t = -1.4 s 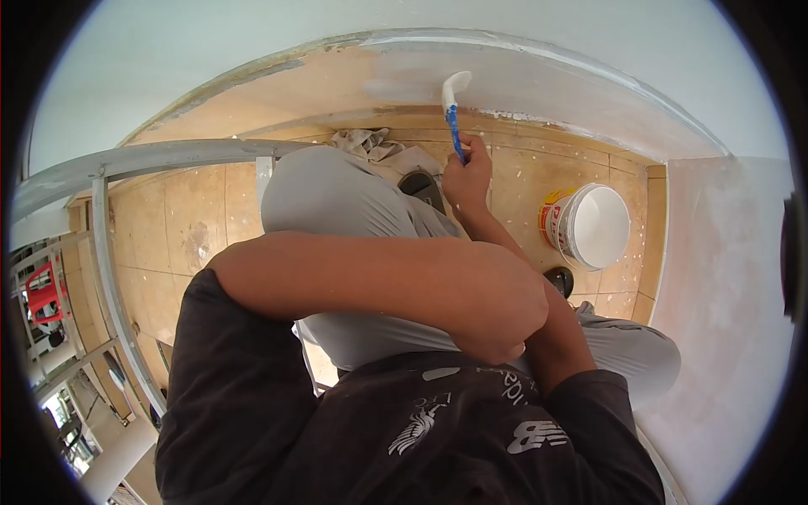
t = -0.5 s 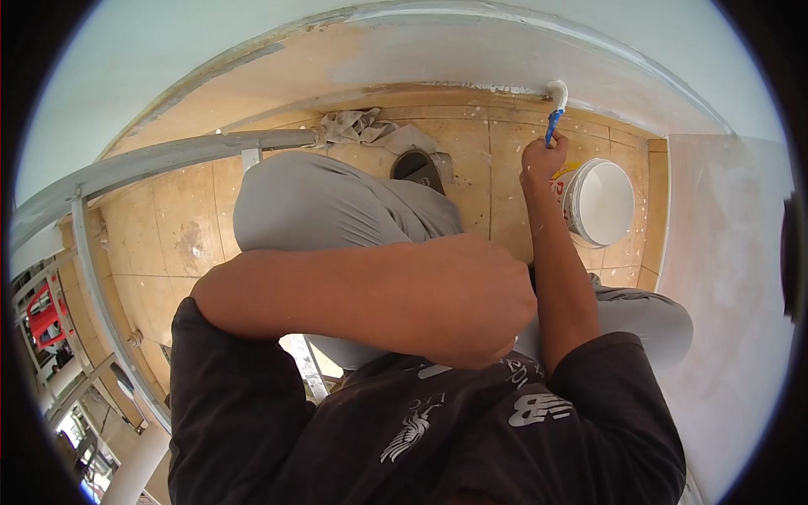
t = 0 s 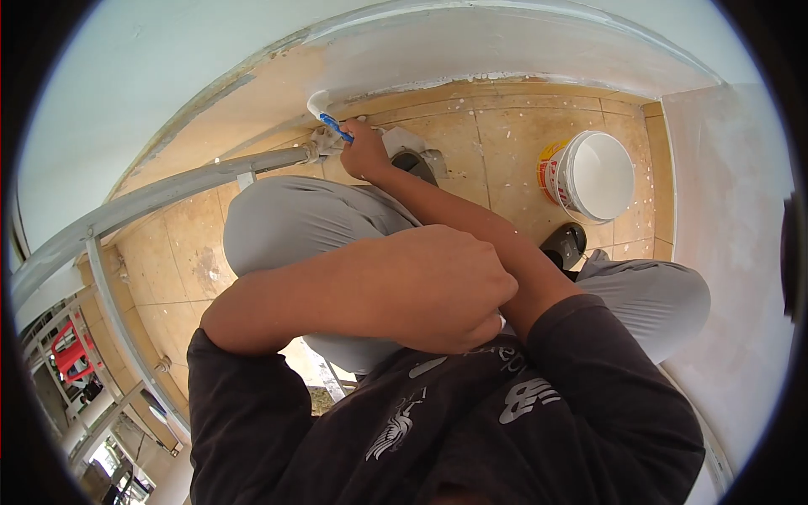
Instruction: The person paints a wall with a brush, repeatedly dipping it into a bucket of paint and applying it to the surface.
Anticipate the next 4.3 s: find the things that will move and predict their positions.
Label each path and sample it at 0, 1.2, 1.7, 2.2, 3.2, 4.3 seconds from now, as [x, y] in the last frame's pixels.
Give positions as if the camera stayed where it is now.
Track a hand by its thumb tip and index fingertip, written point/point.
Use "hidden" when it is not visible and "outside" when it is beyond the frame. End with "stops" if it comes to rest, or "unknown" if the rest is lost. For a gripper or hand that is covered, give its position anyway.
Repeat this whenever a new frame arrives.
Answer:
paintbrush with blue handle: [327, 119] [433, 96] [597, 85] [637, 91] [651, 90] [720, 117]
left hand: [484, 322]/[463, 302] [515, 304]/[509, 283] [527, 292]/[519, 272] [549, 273]/[532, 256] [525, 290]/[520, 271] [547, 271]/[537, 253]
right hand: [348, 143]/[344, 130] [449, 130]/[446, 116] [608, 114]/[607, 106] [627, 112]/[631, 107] [648, 114]/[650, 107] [715, 131]/[717, 128]

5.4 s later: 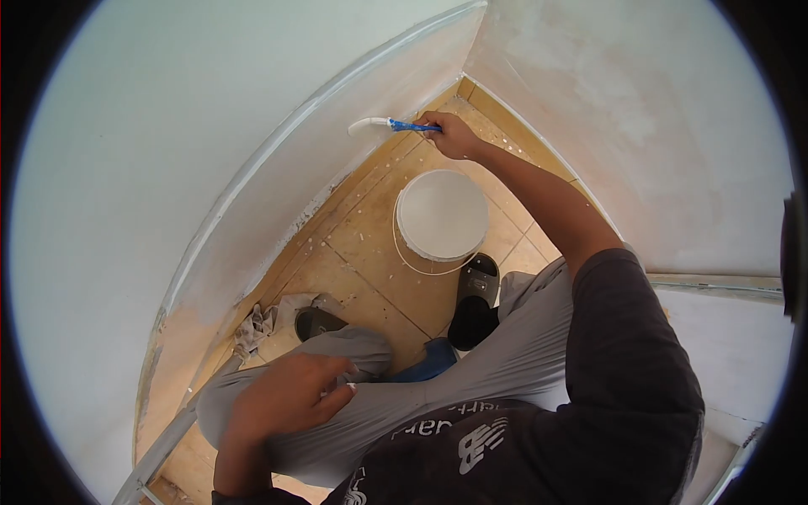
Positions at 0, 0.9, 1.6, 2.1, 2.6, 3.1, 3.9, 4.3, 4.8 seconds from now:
paintbrush with blue handle: [396, 125] [330, 197] [222, 342] [319, 220] [459, 173] [432, 221] [460, 181] [480, 183] [482, 183]
left hand: [350, 392]/[347, 377] [338, 449]/[325, 442] [304, 474]/[298, 468] [324, 461]/[316, 453] [374, 410]/[365, 402] [407, 387]/[403, 384] [375, 377]/[365, 375] [371, 374]/[358, 375] [370, 373]/[356, 372]
right hand: [425, 135]/[416, 128] [343, 220]/[342, 207] [245, 348]/[237, 341] [351, 221]/[345, 212] [458, 135]/[464, 141] [438, 218]/[437, 213] [452, 152]/[465, 160] [467, 149]/[482, 157] [468, 149]/[482, 156]

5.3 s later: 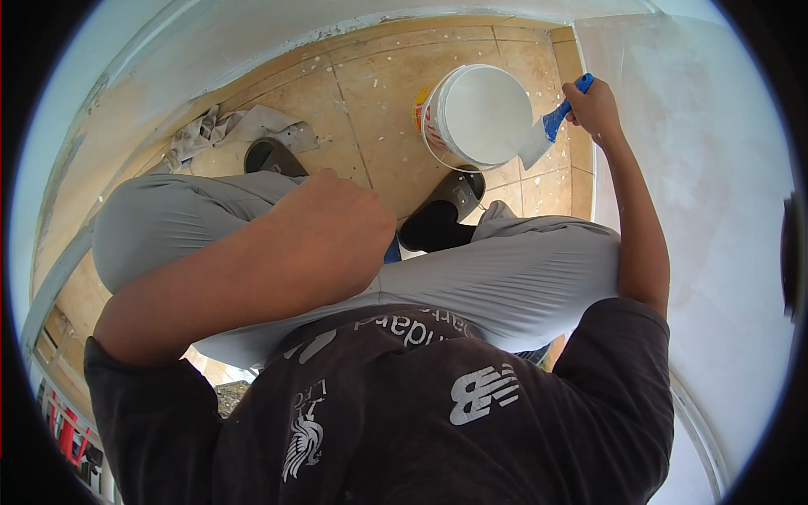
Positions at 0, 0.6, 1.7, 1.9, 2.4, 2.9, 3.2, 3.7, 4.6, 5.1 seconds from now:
paintbrush with blue handle: [553, 121] [560, 114] [557, 128] [561, 129] [559, 122] [555, 87] [321, 11] [148, 123] [293, 32] [405, 4]
left hand: [360, 252]/[346, 244] [358, 254]/[346, 247] [354, 257]/[342, 252] [355, 257]/[343, 252] [355, 257]/[343, 254] [363, 273]/[356, 269] [358, 335]/[358, 322] [354, 346]/[381, 306] [330, 326]/[323, 313] [348, 304]/[330, 296]
right hand: [566, 85]/[571, 99] [589, 86]/[584, 95] [576, 94]/[576, 106] [580, 96]/[581, 108] [583, 97]/[581, 106] [592, 75]/[580, 80] outside [157, 117]/[157, 110] [309, 25]/[307, 18] [426, 3]/outside

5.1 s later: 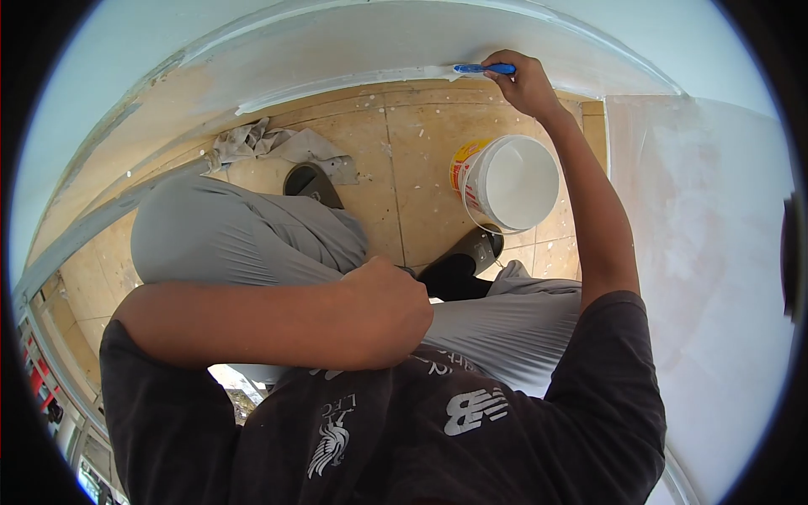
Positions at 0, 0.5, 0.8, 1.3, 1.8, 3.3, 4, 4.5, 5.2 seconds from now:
paintbrush with blue handle: [471, 68] [532, 76] [563, 82] [594, 92] [625, 99] [523, 78] [318, 87] [203, 127] [214, 116]
left hand: [393, 339]/[377, 329] [415, 304]/[402, 293] [425, 273]/[410, 263] [437, 246]/[421, 235] [441, 245]/[425, 233] [422, 272]/[410, 263] [499, 428]/[483, 390] [455, 503]/[464, 446] [438, 456]/[414, 403]
right hand: [489, 72]/[487, 65] [553, 84]/[551, 77] [580, 89]/[580, 83] [609, 98]/[609, 93] [632, 102]/[634, 98] [527, 88]/[526, 81] [321, 91]/[317, 85] [207, 132]/[204, 129] [228, 114]/[225, 108]

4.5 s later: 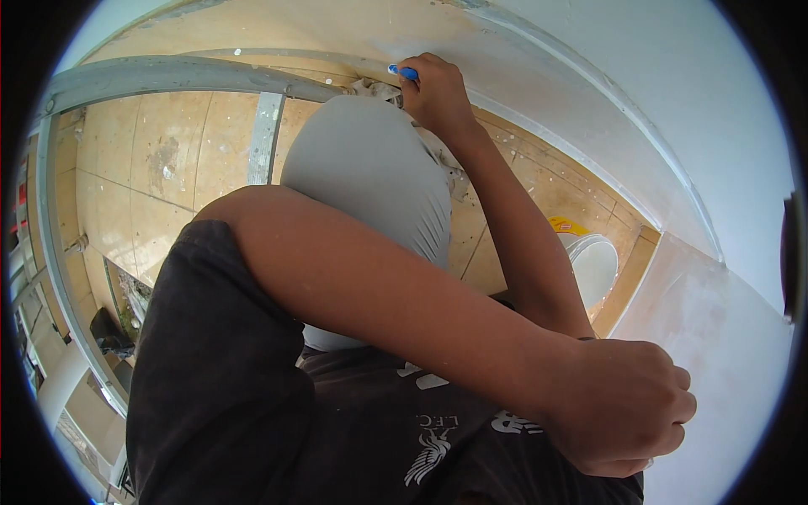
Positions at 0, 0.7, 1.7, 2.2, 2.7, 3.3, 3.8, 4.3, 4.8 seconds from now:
paintbrush with blue handle: [401, 71] [420, 71] [619, 181] [653, 218] [668, 236] [675, 242] [655, 224] [636, 199] [670, 238]
left hand: [636, 458]/[638, 432] [636, 434]/[632, 409] [585, 417]/[596, 407] [605, 379]/[618, 366] [618, 352]/[627, 344] [622, 353]/[633, 344] [628, 364]/[635, 352] [618, 364]/[631, 353] [620, 346]/[632, 336]
right hand: [403, 79]/[400, 73] [438, 81]/[436, 73] [630, 194]/[631, 187] [660, 230]/[662, 226] [672, 244]/[675, 241] [676, 249]/[676, 242] [654, 228]/[656, 222] [639, 211]/[640, 205] [673, 246]/[675, 242]

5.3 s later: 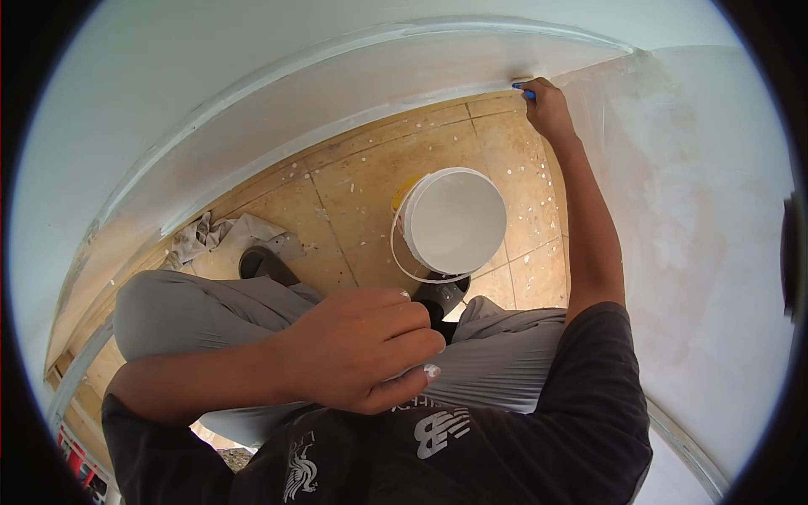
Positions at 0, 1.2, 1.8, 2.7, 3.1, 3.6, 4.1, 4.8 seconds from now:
paintbrush with blue handle: [523, 90] [384, 144] [566, 127] [483, 111] [400, 127] [360, 129] [523, 106] [402, 128]
left hand: [420, 373]/[432, 348] [357, 482]/[372, 482] [428, 374]/[435, 366] [425, 367]/[436, 354] [428, 380]/[436, 366] [402, 372]/[408, 361] [405, 366]/[413, 353] [446, 374]/[457, 362]
right hand: [527, 94]/[522, 86] [432, 128]/[425, 126] [557, 141]/[561, 135] [485, 138]/[482, 120] [430, 153]/[412, 134] [399, 151]/[381, 135] [526, 131]/[526, 115] [421, 163]/[409, 144]

